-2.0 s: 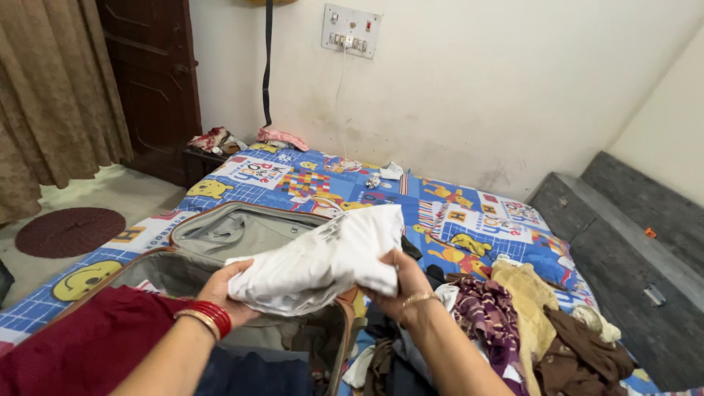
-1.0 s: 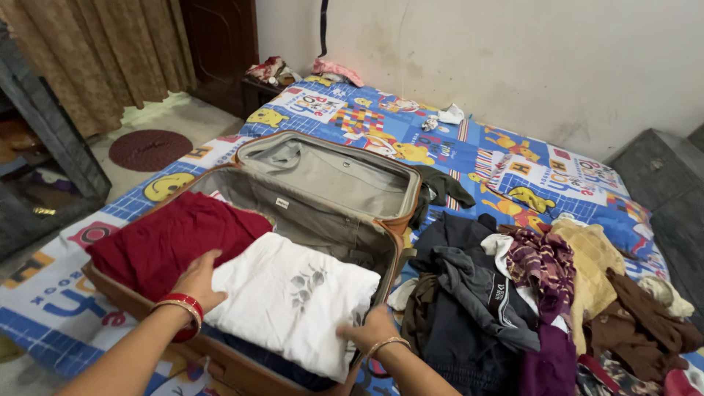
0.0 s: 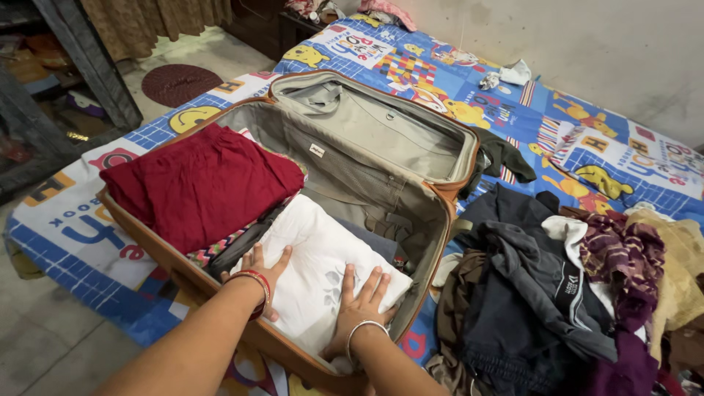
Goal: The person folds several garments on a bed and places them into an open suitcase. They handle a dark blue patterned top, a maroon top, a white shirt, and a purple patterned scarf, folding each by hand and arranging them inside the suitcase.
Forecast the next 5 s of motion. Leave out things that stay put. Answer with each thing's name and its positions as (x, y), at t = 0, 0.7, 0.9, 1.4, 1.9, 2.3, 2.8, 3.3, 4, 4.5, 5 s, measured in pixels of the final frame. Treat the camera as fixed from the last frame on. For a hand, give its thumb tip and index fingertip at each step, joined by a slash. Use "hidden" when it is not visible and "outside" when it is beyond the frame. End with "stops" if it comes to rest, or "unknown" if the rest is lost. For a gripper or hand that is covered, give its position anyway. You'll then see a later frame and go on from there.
folded white shirt with grey print: (312, 272) (319, 244) (319, 244) (319, 244) (319, 244) (319, 244) (319, 244) (319, 244) hidden hidden hidden
purple striped patterned garment: (625, 264) (625, 264) (625, 264) (625, 264) (625, 264) (625, 264) (598, 265) outside (688, 183) (702, 205) (684, 143)
left hand: (276, 322)/(290, 246) (341, 271)/(333, 230) (386, 255)/(384, 222) (465, 283)/(467, 257) (504, 298)/(503, 274) (527, 276)/(524, 255) (529, 280)/(524, 259) (572, 230)/(559, 219) (644, 89)/(620, 90) (687, 147)/(668, 139) (676, 43)/(676, 44)
right hand: (323, 357)/(357, 263) (355, 296)/(376, 259) (402, 280)/(415, 258) (512, 328)/(517, 317) (553, 341)/(568, 330) (552, 270)/(546, 257) (540, 296)/(539, 290) (660, 276)/(638, 227) (674, 251)/(662, 236) (701, 81)/(696, 54) (650, 200)/(633, 183)

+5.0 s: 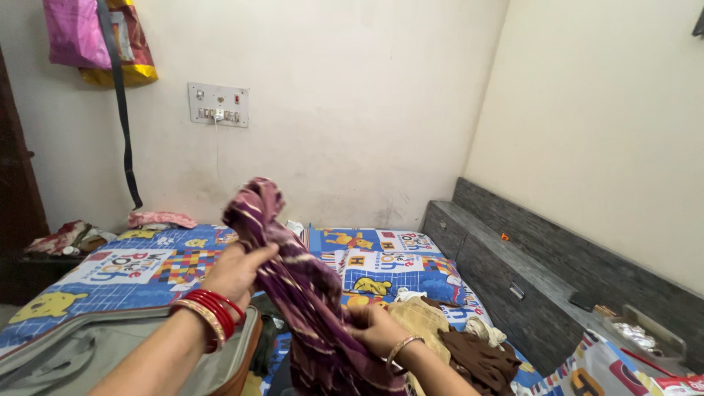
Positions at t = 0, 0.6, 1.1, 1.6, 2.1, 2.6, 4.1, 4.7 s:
purple striped patterned garment: (308, 303) (293, 294) (313, 317) (346, 320) (400, 331) (423, 361) (373, 309) (352, 314)
left hand: (275, 245)/(281, 243) (229, 250)/(221, 240) (253, 258)/(271, 232) (328, 273)/(330, 247) (376, 306)/(381, 302) (411, 318)/(401, 306) (336, 242)/(341, 239) (311, 264)/(312, 254)
right hand: (337, 331)/(328, 320) (361, 243)/(355, 251) (370, 304)/(370, 285) (359, 269)/(354, 254) (441, 289)/(447, 243) (428, 299)/(422, 290) (409, 298)/(410, 274) (428, 266)/(418, 264)

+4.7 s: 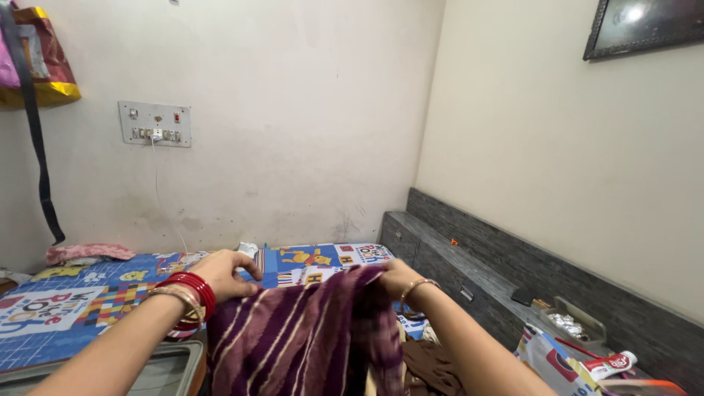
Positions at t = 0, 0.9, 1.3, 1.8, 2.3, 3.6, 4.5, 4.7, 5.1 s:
purple striped patterned garment: (303, 335) (273, 343) (260, 327) (273, 349) (294, 346) (269, 320) (333, 320) (330, 325) (288, 316)
left hand: (255, 290)/(257, 279) (268, 247)/(275, 209) (262, 251)/(276, 220) (232, 307)/(239, 271) (202, 305)/(198, 300) (285, 250)/(283, 249) (309, 319)/(297, 312) (302, 327)/(290, 316) (203, 259)/(208, 252)
right hand: (376, 279)/(367, 278) (279, 311)/(282, 299) (274, 320)/(282, 312) (319, 326)/(320, 327) (357, 292)/(354, 274) (291, 261)/(283, 252) (321, 241)/(325, 238) (323, 241)/(326, 238) (325, 251)/(327, 247)

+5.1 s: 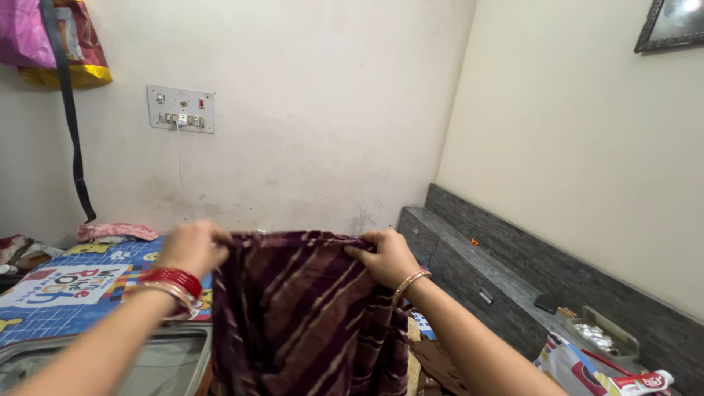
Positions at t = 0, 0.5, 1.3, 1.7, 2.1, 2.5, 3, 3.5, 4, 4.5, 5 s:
purple striped patterned garment: (308, 314) (291, 319) (288, 283) (325, 299) (359, 235) (392, 256) (330, 313) outside outside outside outside
left hand: (224, 250)/(229, 243) (196, 236)/(193, 233) (205, 205)/(209, 205) (239, 222)/(246, 222) (303, 154)/(305, 152) (306, 193)/(309, 190) (256, 230)/(260, 226) (208, 313)/(193, 310) (261, 390)/(250, 393) outside outside
right hand: (349, 249)/(351, 245) (360, 281)/(360, 269) (403, 231)/(405, 243) (409, 259)/(402, 265) (446, 222)/(450, 182) (470, 239)/(474, 234) (388, 294)/(391, 296) (333, 380)/(332, 378) (352, 395)/(350, 392) outside (342, 393)/(341, 390)

